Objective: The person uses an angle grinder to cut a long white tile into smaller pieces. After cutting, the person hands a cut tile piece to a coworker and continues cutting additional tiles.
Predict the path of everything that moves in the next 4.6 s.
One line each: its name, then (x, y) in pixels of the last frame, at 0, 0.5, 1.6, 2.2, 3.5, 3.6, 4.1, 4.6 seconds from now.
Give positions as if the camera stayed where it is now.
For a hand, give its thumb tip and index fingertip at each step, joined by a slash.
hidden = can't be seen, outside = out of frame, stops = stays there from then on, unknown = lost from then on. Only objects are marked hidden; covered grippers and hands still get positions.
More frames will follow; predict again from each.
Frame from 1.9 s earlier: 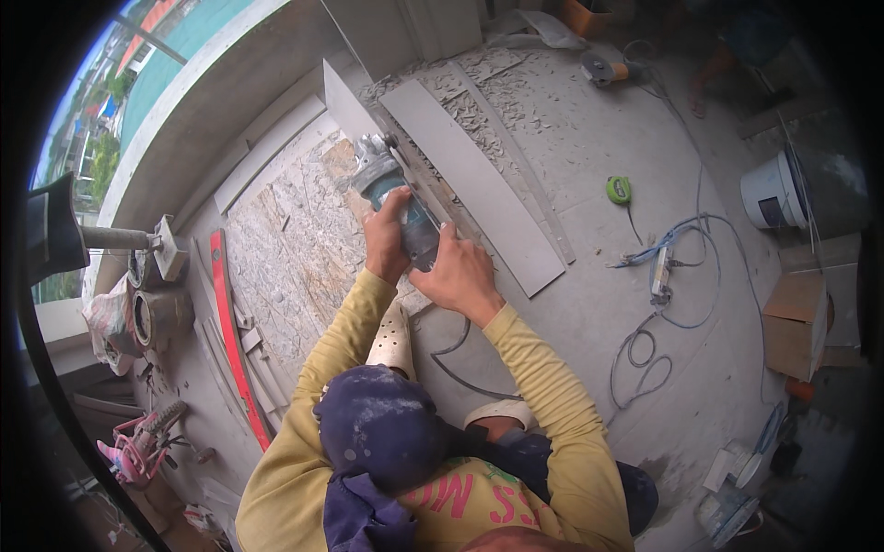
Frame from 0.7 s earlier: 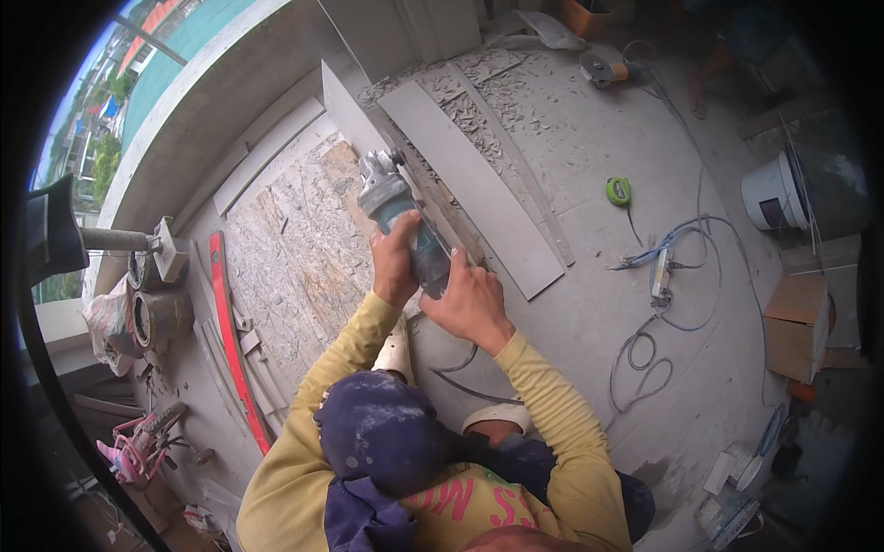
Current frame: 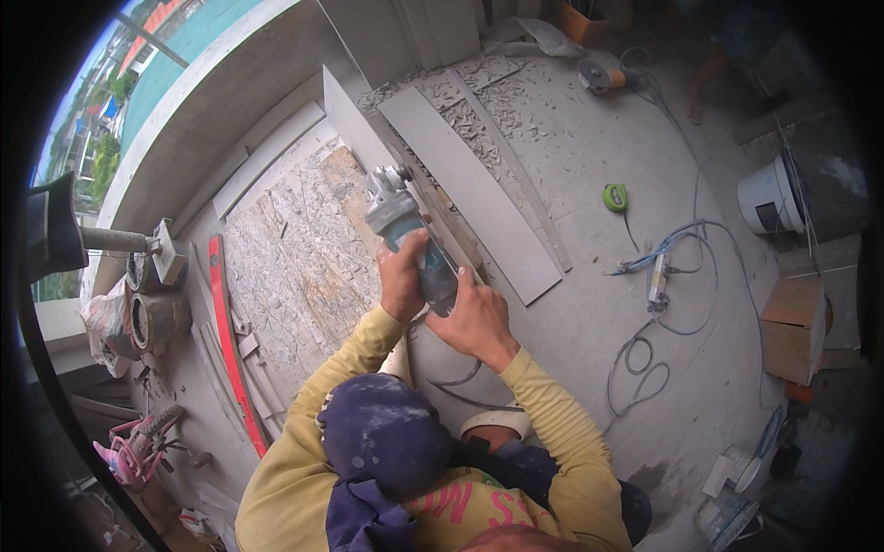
teal angle grinder: (409, 236) (397, 222) (398, 229) (407, 233) (406, 236) (406, 235) (353, 231) (332, 264)
long white tile: (376, 152) (376, 152) (376, 152) (376, 152) (376, 152) (376, 152) (376, 152) (345, 153)
left hand: (421, 232)/(423, 219) (411, 216)/(415, 209) (409, 224)/(414, 213) (420, 229)/(419, 217) (417, 232)/(418, 220) (416, 231)/(418, 222) (342, 217)/(362, 208) (323, 252)/(338, 243)
right hand: (431, 311)/(459, 272) (422, 295)/(449, 261) (422, 302)/(451, 264) (430, 308)/(459, 269) (429, 308)/(457, 269) (428, 309)/(457, 269) (447, 268)/(470, 239) (452, 263)/(469, 270)

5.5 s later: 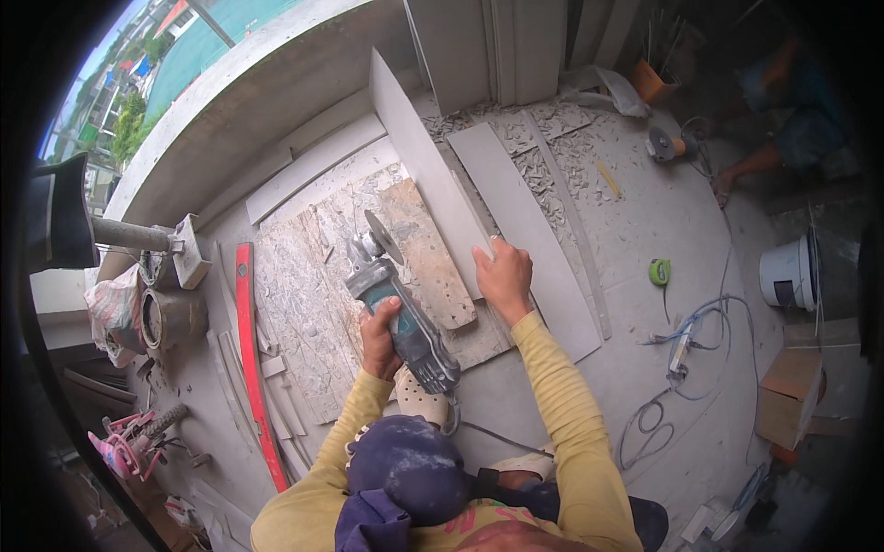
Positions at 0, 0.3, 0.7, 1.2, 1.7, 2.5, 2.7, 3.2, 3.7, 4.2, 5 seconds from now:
teal angle grinder: (396, 312) (394, 310) (394, 310) (407, 282) (585, 224) (425, 186) (425, 190) (428, 192) (427, 190) stops
long white tile: (430, 172) (425, 161) (424, 158) (407, 110) stops
left hand: (392, 299)/(403, 289) (391, 299)/(400, 289) (391, 302)/(400, 293) (418, 283)/(415, 270) (608, 236)/(593, 216) (430, 174)/(439, 173) (429, 179)/(439, 178) (437, 183)/(443, 181) (435, 182)/(443, 180) (434, 178)/(445, 178) (430, 172)/(441, 176)
right hand: (475, 250)/(489, 256) (468, 231)/(482, 237) (465, 224)/(479, 229) (429, 351)/(457, 288) (553, 304)/(609, 280) (436, 257)/(468, 235) (435, 259)/(466, 237) (439, 262)/(468, 236) (437, 261)/(468, 235) stops

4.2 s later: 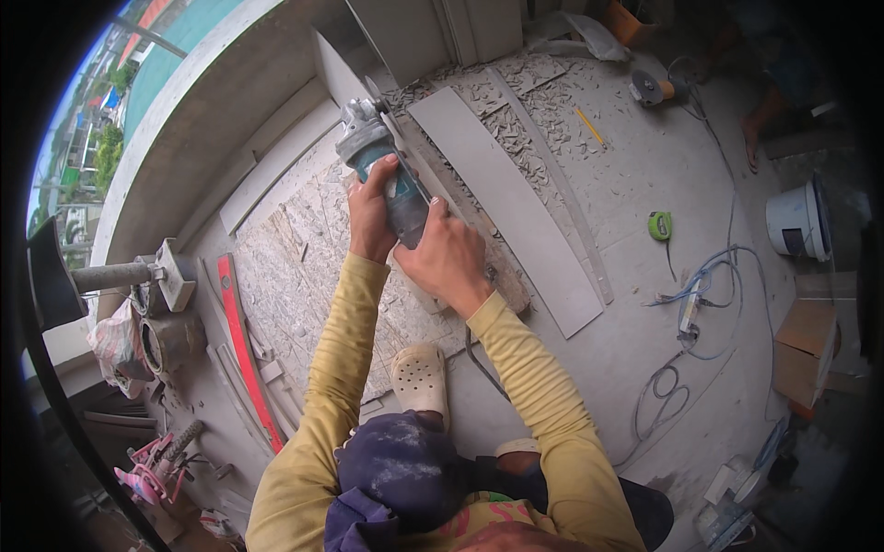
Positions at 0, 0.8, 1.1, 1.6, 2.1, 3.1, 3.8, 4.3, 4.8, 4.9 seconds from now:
teal angle grinder: (383, 170) (378, 166) (382, 170) (387, 177) (382, 169) (382, 168) (385, 177) (389, 181) (393, 185) (392, 187)
left hand: (387, 157)/(402, 155) (383, 152)/(398, 153) (386, 155)/(401, 155) (391, 164)/(404, 159) (385, 155)/(399, 155) (386, 156)/(397, 153) (392, 166)/(401, 157) (398, 171)/(406, 162) stops
right hand: (402, 245)/(436, 212) (403, 239)/(431, 208) (403, 243)/(436, 208) (408, 252)/(439, 217) (403, 244)/(433, 209) (401, 241)/(432, 205) (410, 252)/(439, 212) (411, 257)/(442, 216) (417, 262)/(446, 224) (417, 263)/(447, 224)

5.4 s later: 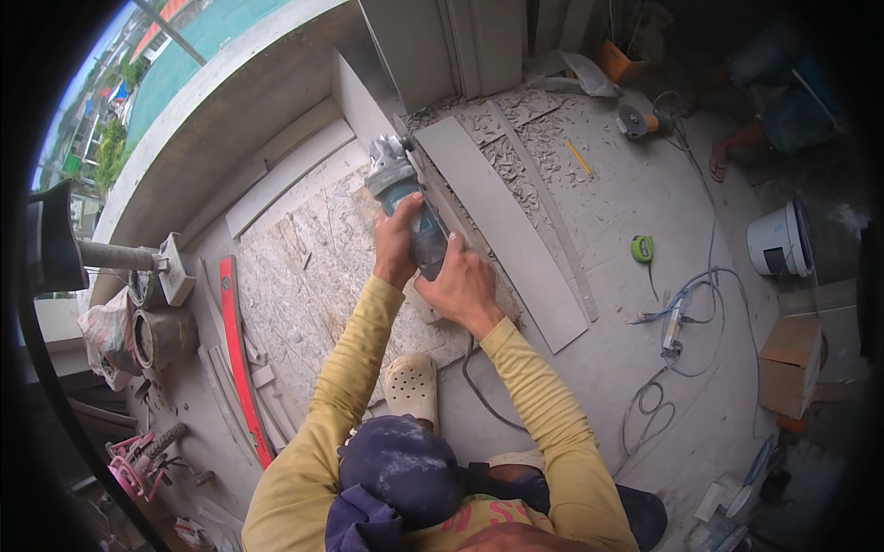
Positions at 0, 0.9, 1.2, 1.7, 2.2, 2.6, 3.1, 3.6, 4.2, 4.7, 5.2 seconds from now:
teal angle grinder: (406, 204) (404, 196) (405, 201) (408, 209) (411, 212) (403, 201) (400, 196) (402, 198) (409, 208) (413, 218) (418, 226)
left hand: (415, 195)/(420, 189) (412, 188)/(419, 186) (414, 192)/(420, 189) (417, 198)/(424, 193) (418, 201)/(426, 196) (412, 192)/(422, 190) (407, 185)/(418, 185) (408, 186)/(420, 186) (416, 197)/(426, 194) (422, 207)/(430, 202) (427, 216)/(434, 209)
right hand: (424, 276)/(453, 242) (421, 268)/(450, 237) (424, 273)/(452, 241) (427, 280)/(456, 245) (429, 282)/(458, 249) (423, 274)/(451, 241) (418, 267)/(446, 238) (420, 268)/(449, 238) (428, 281)/(458, 248) (434, 290)/(462, 255) (439, 298)/(467, 262)

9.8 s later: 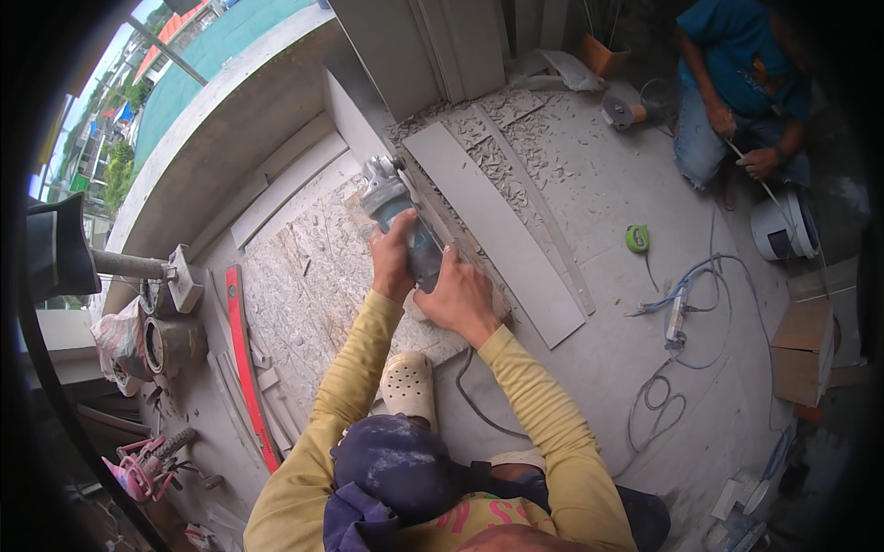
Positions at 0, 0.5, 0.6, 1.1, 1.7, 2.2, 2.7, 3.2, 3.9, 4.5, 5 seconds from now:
teal angle grinder: (399, 222) (402, 218) (399, 215) (399, 213) (406, 226) (412, 233) (415, 242) (419, 249) (403, 221) (401, 218) (408, 227)
left hand: (407, 211)/(415, 206) (410, 210)/(417, 206) (407, 206)/(416, 203) (406, 203)/(415, 202) (418, 218)/(419, 212) (421, 226)/(425, 220) (428, 234)/(429, 226) (433, 240)/(432, 231) (410, 212)/(420, 210) (406, 208)/(419, 207) (414, 218)/(423, 213)
right hand: (421, 289)/(449, 256) (424, 288)/(451, 254) (421, 285)/(449, 252) (420, 282)/(447, 251) (430, 297)/(457, 259) (434, 305)/(462, 267) (435, 313)/(466, 272) (439, 318)/(470, 280) (426, 291)/(451, 260) (421, 288)/(450, 255) (430, 299)/(457, 263)

